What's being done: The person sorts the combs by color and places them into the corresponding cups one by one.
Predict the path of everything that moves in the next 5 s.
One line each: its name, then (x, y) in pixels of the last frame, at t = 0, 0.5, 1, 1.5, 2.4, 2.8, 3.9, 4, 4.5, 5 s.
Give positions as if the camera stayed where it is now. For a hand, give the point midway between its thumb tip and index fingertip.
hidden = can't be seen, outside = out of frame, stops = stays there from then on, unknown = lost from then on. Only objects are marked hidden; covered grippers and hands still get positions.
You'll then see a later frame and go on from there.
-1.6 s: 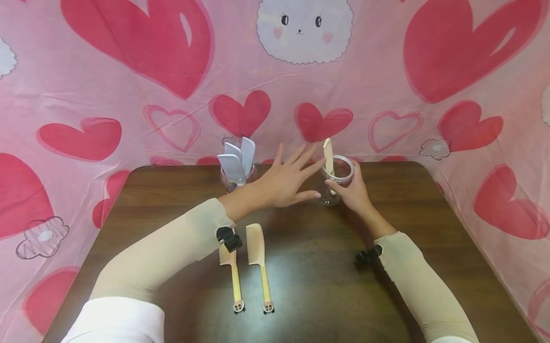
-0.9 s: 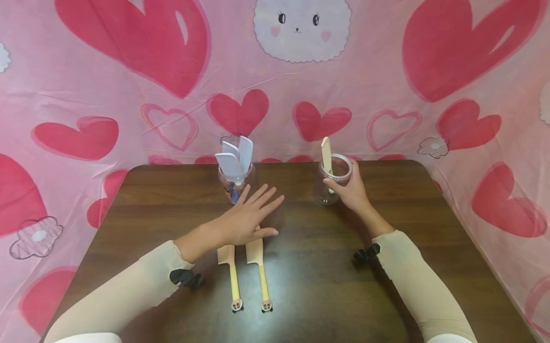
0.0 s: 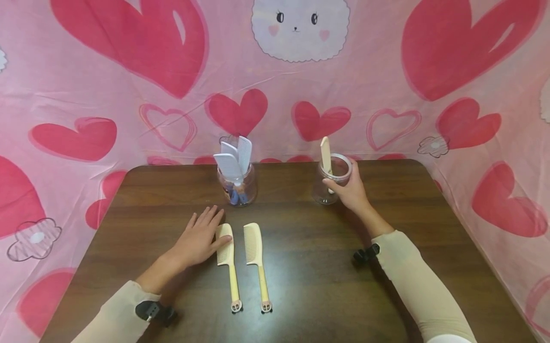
yellow panda comb: (231, 265) (231, 265) (232, 263) (229, 260) (222, 249) (220, 239) (255, 193) (262, 187) (293, 154) (320, 137)
left hand: (225, 227) (223, 224) (226, 230) (225, 229) (219, 212) (216, 201) (252, 160) (259, 152) (290, 113) (317, 93)

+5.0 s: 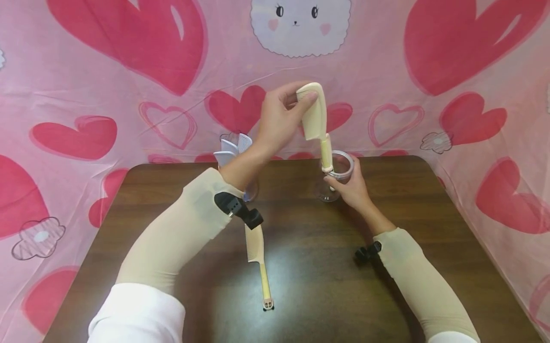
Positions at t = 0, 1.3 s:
yellow panda comb: (321, 133) (341, 153)
left hand: (318, 89) (352, 116)

